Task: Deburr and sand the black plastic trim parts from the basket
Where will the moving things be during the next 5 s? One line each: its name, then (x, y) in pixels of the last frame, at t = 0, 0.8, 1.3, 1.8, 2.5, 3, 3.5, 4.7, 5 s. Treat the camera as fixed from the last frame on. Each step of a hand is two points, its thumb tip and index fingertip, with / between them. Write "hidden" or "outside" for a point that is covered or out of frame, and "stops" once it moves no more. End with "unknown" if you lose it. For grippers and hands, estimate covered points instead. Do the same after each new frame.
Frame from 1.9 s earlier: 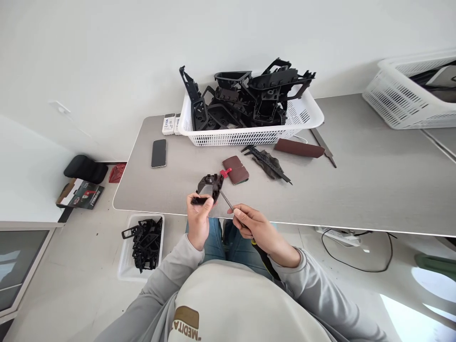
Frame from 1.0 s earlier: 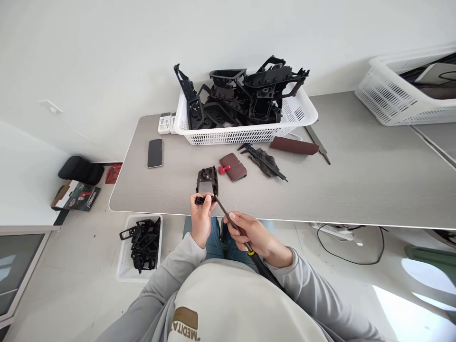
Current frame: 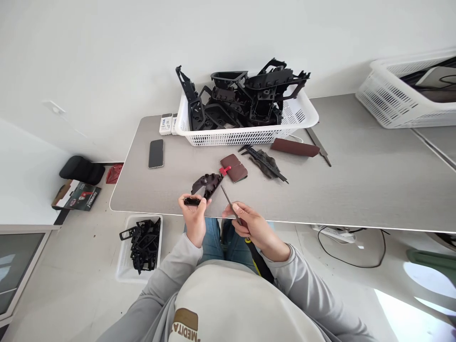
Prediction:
black plastic trim part: (204, 188) (229, 187) (213, 181) (209, 183) (218, 188) (212, 187) (195, 195) (177, 212) (177, 212)
metal file with black and yellow handle: (242, 224) (240, 214) (245, 214) (247, 226) (254, 214) (245, 216) (239, 220) (247, 222) (248, 222)
left hand: (206, 198)/(190, 197) (211, 201)/(202, 193) (198, 203)/(202, 199) (201, 205)/(203, 196) (198, 197)/(192, 194) (191, 195)/(182, 186) (208, 196)/(208, 196) (207, 203)/(206, 198) (207, 203)/(206, 198)
right hand: (231, 203)/(228, 211) (238, 194)/(227, 195) (229, 207)/(221, 201) (226, 213)/(215, 206) (248, 195)/(237, 187) (242, 199)/(229, 188) (233, 206)/(222, 194) (229, 211)/(219, 199) (228, 211)/(218, 200)

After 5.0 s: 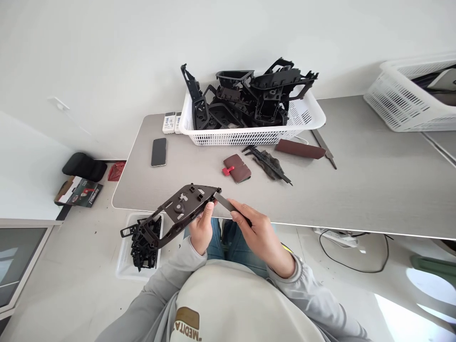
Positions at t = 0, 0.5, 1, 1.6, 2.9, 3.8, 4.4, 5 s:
black plastic trim part: (180, 211) (196, 194) (198, 193) (181, 195) (196, 188) (192, 181) (187, 179) (188, 179)
metal file with black and yellow handle: (251, 223) (244, 222) (241, 222) (255, 221) (241, 227) (240, 236) stops
left hand: (210, 202)/(209, 197) (215, 200)/(215, 206) (226, 202)/(227, 203) (210, 196)/(212, 198) (217, 197)/(210, 195) (206, 193)/(204, 187) (206, 196)/(201, 182) (208, 196)/(202, 182)
right hand: (231, 211)/(221, 200) (239, 206)/(224, 197) (235, 206)/(219, 201) (235, 208)/(227, 198) (230, 210)/(218, 209) (229, 212)/(226, 223) (229, 215)/(225, 228) (230, 215)/(225, 228)

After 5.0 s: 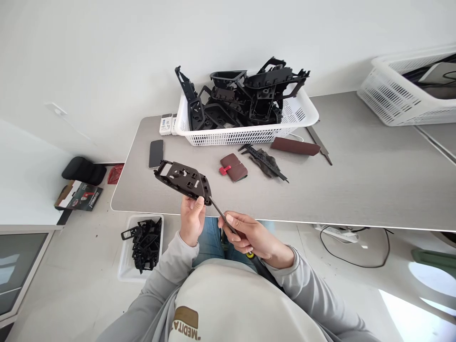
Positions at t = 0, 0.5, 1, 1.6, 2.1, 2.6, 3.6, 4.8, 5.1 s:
black plastic trim part: (184, 180) (188, 181) (203, 187) (205, 188) (216, 194) (208, 194) (195, 187) (204, 191) (201, 189)
metal file with black and yellow handle: (237, 234) (238, 234) (250, 219) hidden hidden hidden (246, 241) hidden hidden
left hand: (203, 196)/(198, 182) (204, 197)/(201, 190) (214, 201)/(214, 196) (218, 204)/(215, 200) (226, 222)/(223, 201) (200, 197)/(210, 196) (192, 199)/(195, 194) (206, 194)/(198, 190) (201, 193)/(195, 189)
right hand: (225, 214)/(222, 227) (226, 215)/(221, 229) (223, 208)/(223, 207) (234, 200)/(236, 209) (235, 194)/(230, 195) (226, 201)/(222, 196) (226, 217)/(223, 220) (232, 207)/(228, 210) (232, 210)/(229, 211)

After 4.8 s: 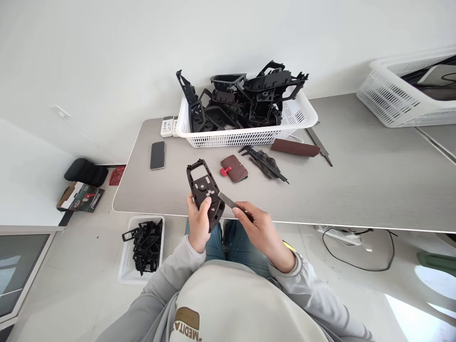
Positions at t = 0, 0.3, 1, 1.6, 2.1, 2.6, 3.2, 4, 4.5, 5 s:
black plastic trim part: (205, 192) (202, 190) (194, 187) (195, 181) (201, 161) (215, 148) (207, 146) (226, 153) (228, 139) (224, 141)
metal file with black and yellow handle: (254, 220) (259, 223) (267, 178) (254, 123) stops
folded maroon sandpaper sheet: (234, 168) (234, 168) (234, 168) (234, 168) (234, 168) (239, 163) (244, 155) (237, 122) (235, 110) (241, 114)
left hand: (207, 194)/(199, 191) (202, 194)/(196, 190) (193, 190)/(190, 189) (196, 179)/(191, 180) (214, 174)/(195, 164) (237, 178)/(201, 149) (212, 158)/(205, 150) (220, 162)/(219, 151) (227, 119)/(214, 125) (221, 124)/(215, 132)
right hand: (233, 207)/(229, 211) (233, 210)/(230, 212) (253, 175)/(251, 171) (236, 159)/(239, 154) (234, 163)/(234, 163) unknown

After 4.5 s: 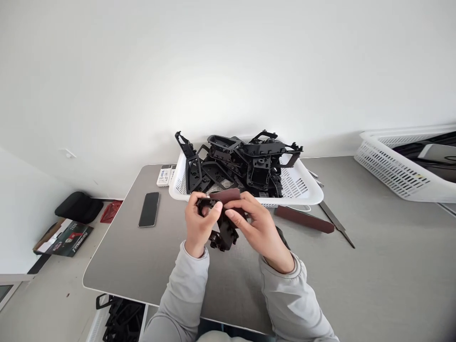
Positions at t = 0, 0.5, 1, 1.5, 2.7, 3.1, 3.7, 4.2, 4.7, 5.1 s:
black plastic trim part: (222, 226) (216, 234) (217, 233) (216, 232) (221, 223) (217, 220) (215, 215) (215, 215) (216, 212) (217, 216)
folded maroon sandpaper sheet: (228, 200) (236, 207) (231, 211) (232, 211) (245, 206) (244, 209) (246, 213) (246, 214) (249, 216) (245, 217)
left hand: (220, 202)/(208, 202) (212, 217)/(208, 212) (215, 211)/(212, 212) (217, 210)/(212, 212) (223, 198)/(222, 198) (223, 202)/(226, 199) (226, 208)/(227, 203) (226, 208)/(226, 203) (226, 208)/(226, 202) (227, 211)/(228, 205)
right hand: (228, 208)/(224, 208) (239, 200)/(241, 185) (230, 202)/(238, 190) (229, 203)/(237, 186) (243, 198)/(240, 201) (241, 208)/(231, 203) (242, 212)/(230, 209) (242, 212)/(231, 210) (249, 205)/(243, 209) (246, 201)/(240, 207)

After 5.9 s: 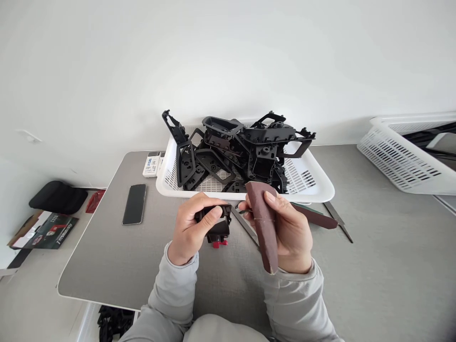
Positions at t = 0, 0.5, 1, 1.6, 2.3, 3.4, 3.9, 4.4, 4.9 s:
black plastic trim part: (216, 224) (217, 223) (224, 218) (223, 213) (224, 216) (225, 230) (230, 243) (228, 251) (223, 246)
folded maroon sandpaper sheet: (264, 225) (250, 227) (254, 221) (263, 229) (259, 228) (261, 252) (261, 242) (249, 244) (246, 250)
left hand: (219, 207)/(227, 206) (218, 201)/(222, 205) (234, 229)/(237, 190) (241, 236)/(227, 190) (241, 242)/(231, 195) (211, 202)/(225, 209) (210, 202)/(219, 199) (208, 207)/(217, 204) (213, 207)/(221, 204)
right hand: (259, 189)/(250, 196) (247, 194)/(239, 198) (253, 190)/(245, 192) (254, 219)/(246, 222) (250, 218)/(236, 219) (250, 234)/(246, 243) (251, 216)/(254, 232) (233, 215)/(229, 218) (230, 221)/(228, 232)

